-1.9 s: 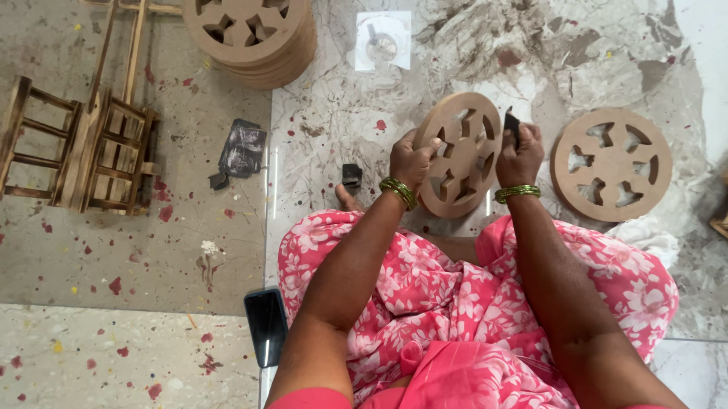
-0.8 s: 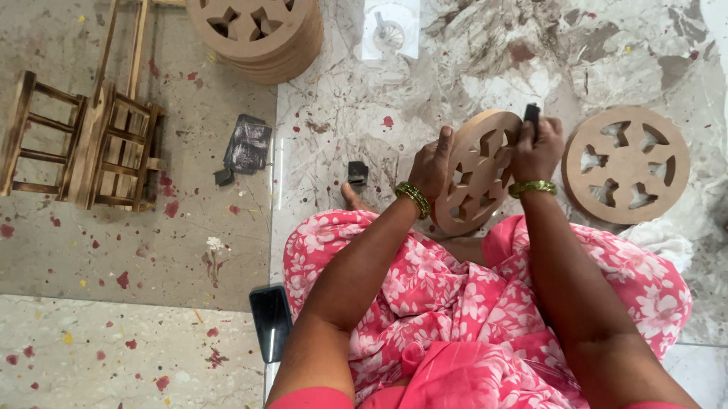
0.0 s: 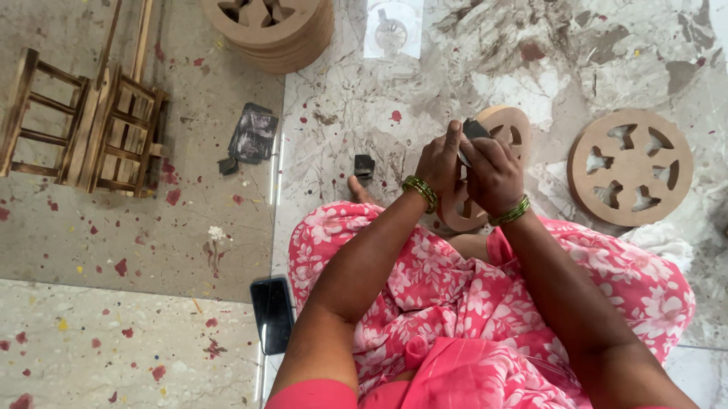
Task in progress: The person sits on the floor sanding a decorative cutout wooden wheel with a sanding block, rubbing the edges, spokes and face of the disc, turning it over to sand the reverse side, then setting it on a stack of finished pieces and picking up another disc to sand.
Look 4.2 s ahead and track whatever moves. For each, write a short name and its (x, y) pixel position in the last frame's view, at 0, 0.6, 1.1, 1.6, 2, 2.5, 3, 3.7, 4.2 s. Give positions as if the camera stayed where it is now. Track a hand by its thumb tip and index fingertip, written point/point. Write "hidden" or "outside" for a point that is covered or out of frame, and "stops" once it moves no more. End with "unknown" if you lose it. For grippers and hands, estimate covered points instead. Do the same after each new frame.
cutout wooden wheel: (485, 167) (483, 168) (480, 168) (483, 160) (470, 144) (474, 160) (471, 155) (474, 148) (472, 146)
black sanding block: (474, 133) (475, 129) (486, 118) (542, 133) (532, 145) (533, 163) (510, 169) (467, 142) (466, 141)
left hand: (455, 123)/(466, 149) (453, 127)/(465, 151) (454, 121)/(458, 151) (470, 129)/(459, 124) (448, 122)/(439, 133) (455, 129)/(443, 125) (457, 108)/(460, 114) (455, 117)/(466, 128) (449, 121)/(464, 123)
right hand: (477, 150)/(468, 134) (472, 151)/(465, 131) (486, 141)/(480, 122) (536, 119)/(531, 124) (527, 129)/(521, 133) (529, 148)/(522, 152) (503, 156)/(497, 161) (471, 165)/(468, 153) (471, 167)/(467, 145)

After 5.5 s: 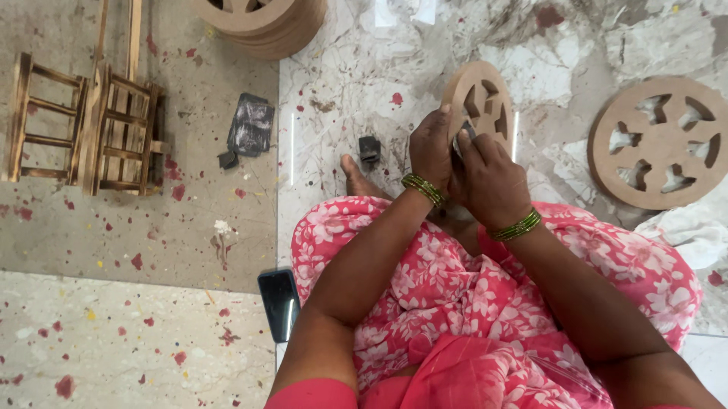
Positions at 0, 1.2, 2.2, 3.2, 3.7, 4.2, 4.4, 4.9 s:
black sanding block: (465, 134) (516, 110) (490, 112) (494, 135) (495, 135) (486, 142) (464, 144) (468, 144)
left hand: (444, 108)/(458, 110) (449, 104)/(444, 109) (442, 104)/(454, 119) (434, 104)/(452, 103) (435, 104)/(455, 105) (435, 102)/(456, 106) (433, 104)/(449, 108) (427, 104)/(446, 105)
right hand: (462, 166)/(465, 137) (516, 118)/(517, 110) (495, 136)/(485, 114) (484, 151)/(489, 129) (486, 147)/(488, 130) (477, 157)/(488, 146) (459, 166)/(467, 149) (467, 157)/(475, 148)

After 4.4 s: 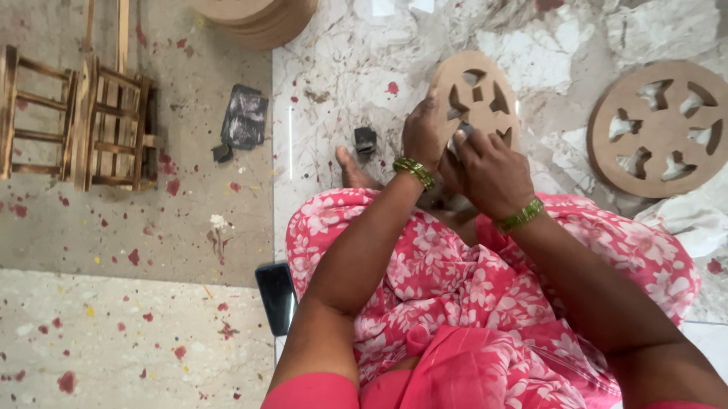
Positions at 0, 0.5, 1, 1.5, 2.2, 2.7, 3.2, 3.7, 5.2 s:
cutout wooden wheel: (474, 122) (470, 123) (468, 123) (523, 117) (471, 114) stops
black sanding block: (462, 134) (466, 134) (490, 126) (623, 76) (462, 109) (476, 104) (499, 101) (499, 106) (483, 104)
left hand: (430, 93)/(446, 97) (424, 93)/(444, 95) (421, 91)/(439, 95) (484, 139)/(489, 116) (430, 84)/(438, 82) (424, 88)/(437, 90) (427, 85)/(442, 87) stops
right hand: (456, 157)/(465, 139) (465, 147)/(473, 138) (481, 151)/(489, 139) (630, 63)/(632, 60) (464, 133)/(461, 114) (478, 127)/(476, 106) (495, 116)/(494, 103) (495, 108)/(500, 113) (485, 123)/(483, 101)

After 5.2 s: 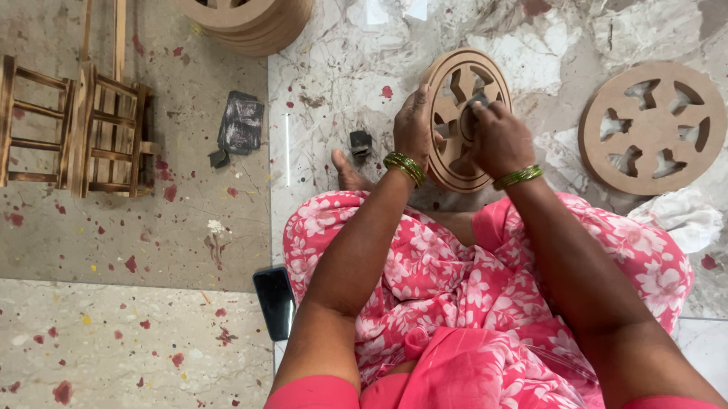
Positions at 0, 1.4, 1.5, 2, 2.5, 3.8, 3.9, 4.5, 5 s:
black sanding block: (477, 107) (485, 118) (470, 125) (472, 139) (475, 138) (467, 121) (477, 116) stops
right hand: (479, 126)/(476, 104) (486, 139)/(491, 118) (464, 146)/(473, 118) (469, 153)/(479, 141) (462, 160)/(480, 146) (464, 139)/(471, 116) (469, 142)/(479, 116) (469, 146)/(483, 123) (469, 141)/(484, 115)

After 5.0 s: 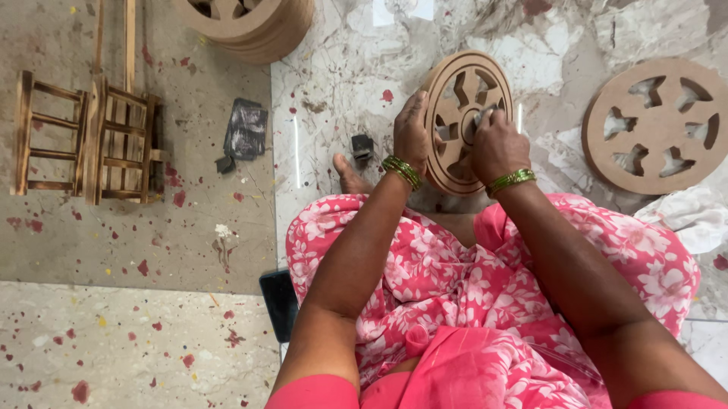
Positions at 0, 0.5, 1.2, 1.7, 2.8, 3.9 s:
cutout wooden wheel: (468, 122) (469, 122) (473, 122) (474, 123) (458, 113) (698, 82)
black sanding block: (485, 116) (487, 114) (491, 102) (470, 112) (465, 134) outside
left hand: (419, 94)/(433, 88) (422, 92)/(436, 88) (429, 96)/(440, 89) (434, 91)/(440, 82) (425, 86)/(421, 70) (322, 26)/(273, 6)
right hand: (473, 142)/(488, 116) (463, 150)/(486, 116) (491, 126)/(490, 100) (463, 142)/(467, 107) (478, 147)/(475, 139) (727, 98)/(702, 101)

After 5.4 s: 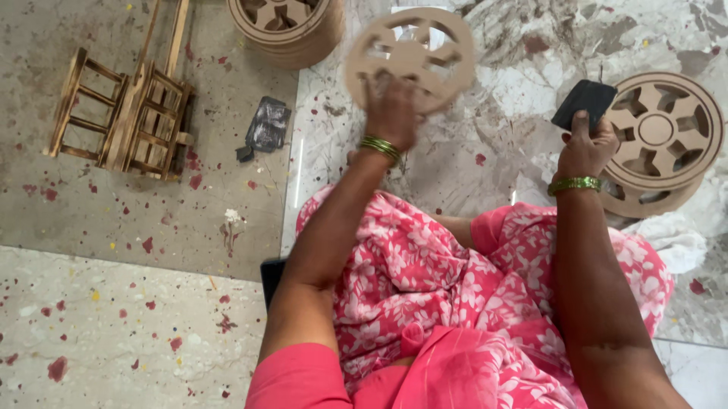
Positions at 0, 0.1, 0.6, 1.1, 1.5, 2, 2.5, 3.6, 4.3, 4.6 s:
black sanding block: (584, 105) (585, 106) (564, 114) (537, 116) (517, 128) (488, 136) (485, 132) (466, 146) (472, 142) (471, 140)
cutout wooden wheel: (409, 62) (446, 85) (465, 132) (465, 138) (465, 139) (466, 139) (482, 139) (469, 160) stops
left hand: (421, 112)/(414, 83) (445, 140)/(442, 122) (459, 163)/(462, 163) (446, 173)/(449, 133) (453, 188)/(443, 132) (448, 185)/(421, 133) (451, 203)/(453, 178) (455, 163)/(461, 155) (464, 158)/(465, 139) (462, 162)/(461, 141)
right hand: (584, 107)/(578, 109) (584, 107)/(578, 108) (563, 107)/(558, 112) (533, 120)/(537, 113) (509, 134)/(507, 123) (484, 154)/(471, 139) (478, 153)/(472, 140) (471, 180)/(462, 154) (470, 169)/(467, 154) (469, 168)/(467, 150)

